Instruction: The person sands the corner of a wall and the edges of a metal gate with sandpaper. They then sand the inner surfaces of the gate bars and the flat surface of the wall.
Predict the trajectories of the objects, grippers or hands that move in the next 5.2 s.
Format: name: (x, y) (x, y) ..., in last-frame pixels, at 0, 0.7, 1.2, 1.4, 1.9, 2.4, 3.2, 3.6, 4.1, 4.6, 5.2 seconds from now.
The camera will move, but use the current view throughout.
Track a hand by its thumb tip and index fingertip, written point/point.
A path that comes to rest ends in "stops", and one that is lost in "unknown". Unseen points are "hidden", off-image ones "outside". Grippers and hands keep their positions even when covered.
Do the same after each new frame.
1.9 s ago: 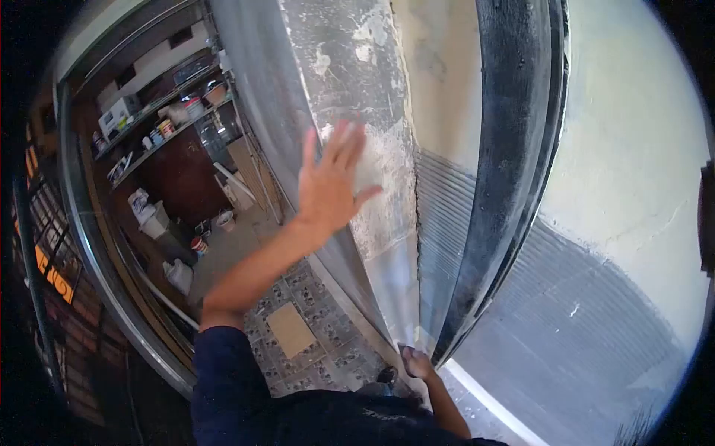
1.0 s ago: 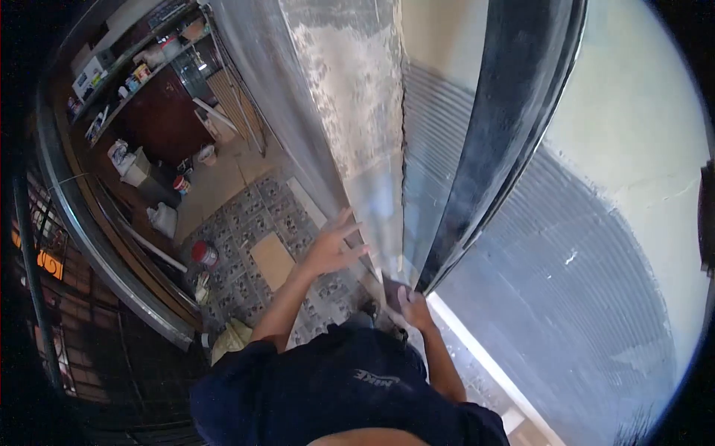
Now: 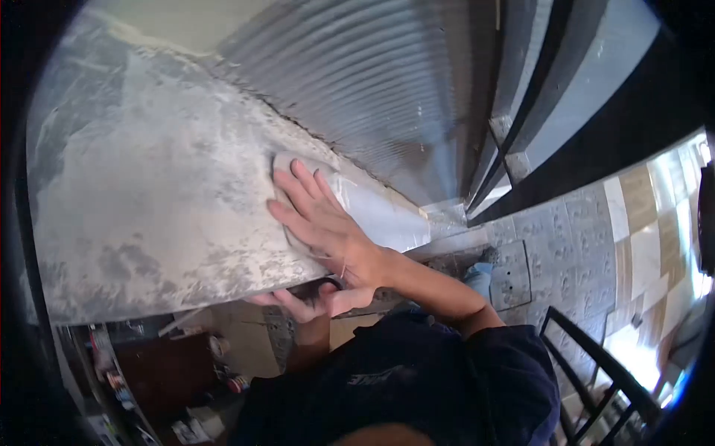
reddish-brown folded sandpaper: (293, 190) (353, 224) (403, 233) (405, 236) (423, 227) (422, 234) (417, 218) (421, 219) (414, 212) (417, 211) (426, 217)
left hand: (346, 277)/(324, 290) (343, 291)/(318, 292) (358, 248)/(298, 281) (373, 250)/(315, 271) (413, 246)/(392, 248) (409, 248)/(392, 249) (420, 246)/(401, 249) (420, 245)/(403, 248) unknown
right hand: (327, 318)/(277, 199) (352, 281)/(347, 201) (390, 246)/(398, 216) (397, 260)/(401, 223) (422, 236)/(419, 214) (422, 247)/(417, 221) (420, 220)/(419, 210) (419, 226)/(424, 215) (416, 211)/(414, 214) (418, 216)/(414, 214) (425, 218)/(421, 217)

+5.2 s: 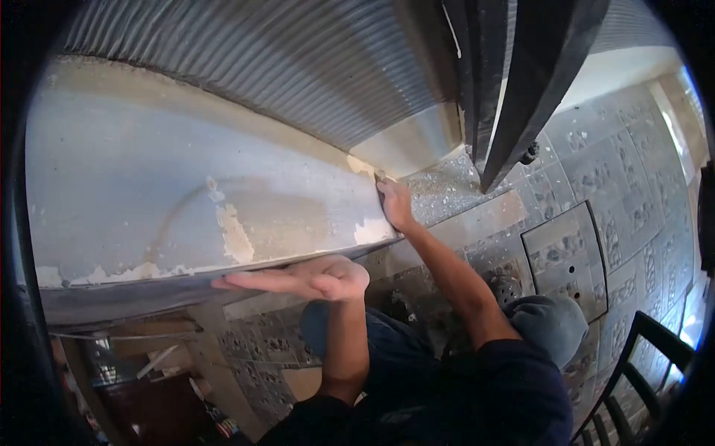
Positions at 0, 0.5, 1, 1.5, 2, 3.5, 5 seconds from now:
reddish-brown folded sandpaper: (381, 182) (373, 175) (358, 164) (357, 174) (351, 177) (359, 181) (369, 187)
left hand: (319, 284)/(228, 273) (338, 285)/(284, 222) (352, 282)/(304, 222) (358, 279)/(309, 214) (358, 275)/(308, 224) unknown
right hand: (378, 183)/(370, 183) (374, 175)/(370, 176) (358, 165)/(355, 170) (353, 169)/(352, 171) (351, 165)/(350, 176) (356, 174)/(354, 183) (369, 181)/(364, 192)

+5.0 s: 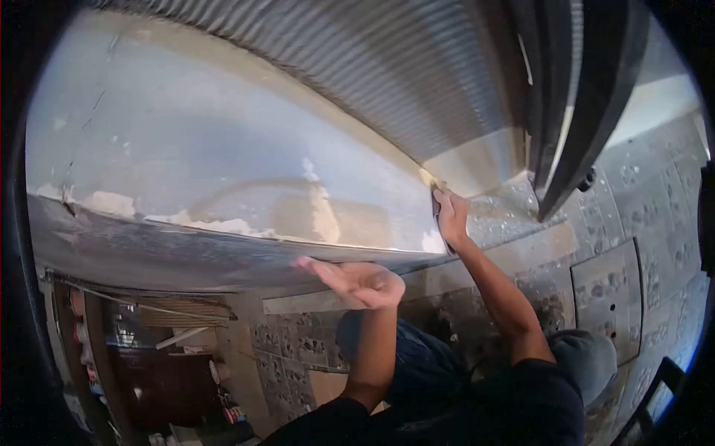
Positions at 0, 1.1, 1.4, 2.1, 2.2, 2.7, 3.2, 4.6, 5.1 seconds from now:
reddish-brown folded sandpaper: (437, 201) (457, 223) (423, 201) (427, 192) (439, 196) (425, 197) (412, 202) (448, 218) (451, 222)
left hand: (352, 299)/(301, 274) (403, 284)/(359, 258) (401, 255)/(359, 256) (436, 257)/(381, 250) (439, 257)/(385, 249) (430, 257)/(389, 245) (430, 256)/(393, 240) (412, 250)/(329, 252) (420, 232)/(331, 254)
right hand: (438, 195)/(432, 205) (459, 214)/(455, 224) (426, 184)/(424, 206) (433, 180)/(424, 188) (446, 186)/(439, 194) (432, 189)/(423, 194) (418, 191)/(409, 201) (457, 200)/(452, 202) (454, 204)/(452, 208)

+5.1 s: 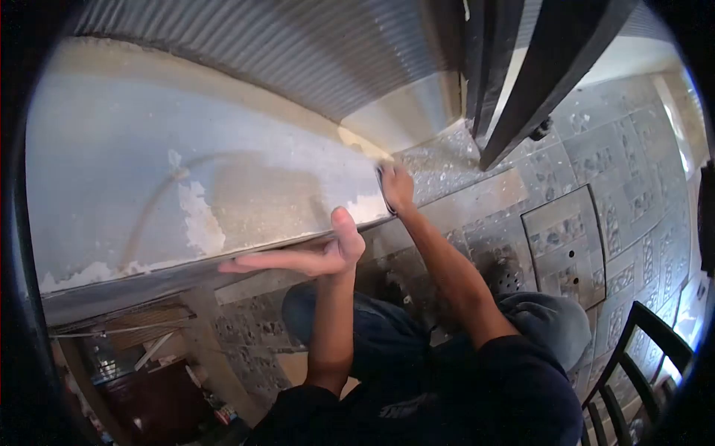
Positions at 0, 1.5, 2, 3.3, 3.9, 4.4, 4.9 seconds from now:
reddish-brown folded sandpaper: (382, 182) (335, 155) (372, 170) (365, 151) (383, 169) (392, 169) (391, 173)
left hand: (336, 209)/(229, 260) (362, 229)/(275, 241) (374, 232)/(281, 242) (372, 223)/(342, 185) (372, 226)/(349, 191) (373, 232)/(355, 196) (396, 253)/(362, 197)
right hand: (384, 161)/(382, 165) (339, 152)/(335, 166) (374, 156)/(374, 172) (367, 159)/(364, 145) (382, 176)/(385, 163) (391, 164)/(385, 165) (393, 168)/(393, 163)

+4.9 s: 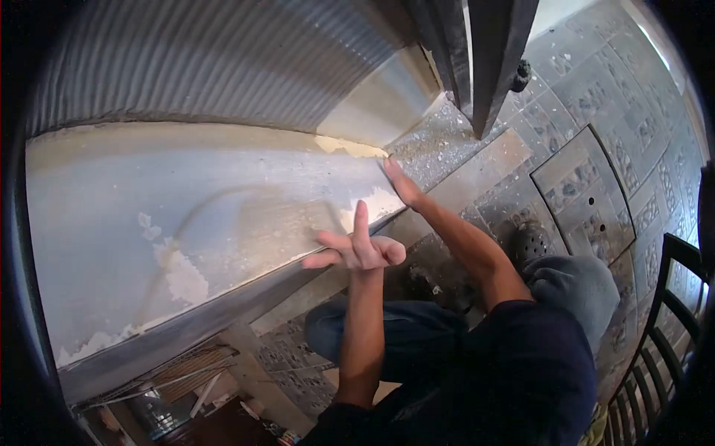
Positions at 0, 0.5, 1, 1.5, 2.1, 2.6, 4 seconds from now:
reddish-brown folded sandpaper: (385, 167) (300, 184) (274, 188) (206, 214) (127, 257) (204, 227) outside
left hand: (400, 251)/(351, 202) (336, 335)/(279, 295) (295, 315)/(235, 303) (290, 336)/(226, 319) (290, 344)/(221, 321) (309, 359)/(228, 343) (276, 315)/(281, 293)
right hand: (385, 162)/(386, 156) (316, 224)/(294, 166) (293, 226)/(262, 164) (241, 274)/(194, 185) (221, 348)/(118, 231) (253, 306)/(196, 199) outside

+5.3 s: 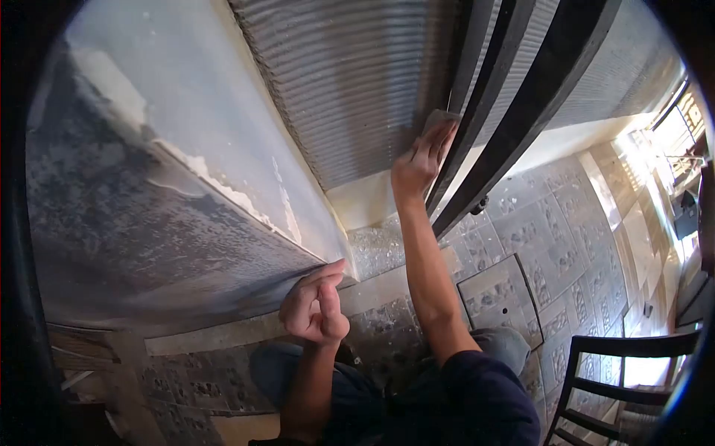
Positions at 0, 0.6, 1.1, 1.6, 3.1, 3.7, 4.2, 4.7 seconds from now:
reddish-brown folded sandpaper: (441, 125) (453, 101) (460, 72) (451, 113) (412, 254) (437, 237) (421, 194) (421, 180)
left hand: (325, 284)/(333, 276) (318, 302)/(328, 294) (322, 302)/(329, 293) (318, 298)/(327, 290) (423, 252)/(404, 247) (430, 240)/(425, 248) (426, 201)/(419, 200) (422, 197)/(418, 176)
right hand: (422, 140)/(444, 118) (430, 116)/(456, 93) (433, 95)/(462, 72) (429, 129)/(455, 108) (421, 273)/(424, 268) (564, 134)/(557, 118) (493, 114)/(501, 92) (497, 113)/(501, 92)

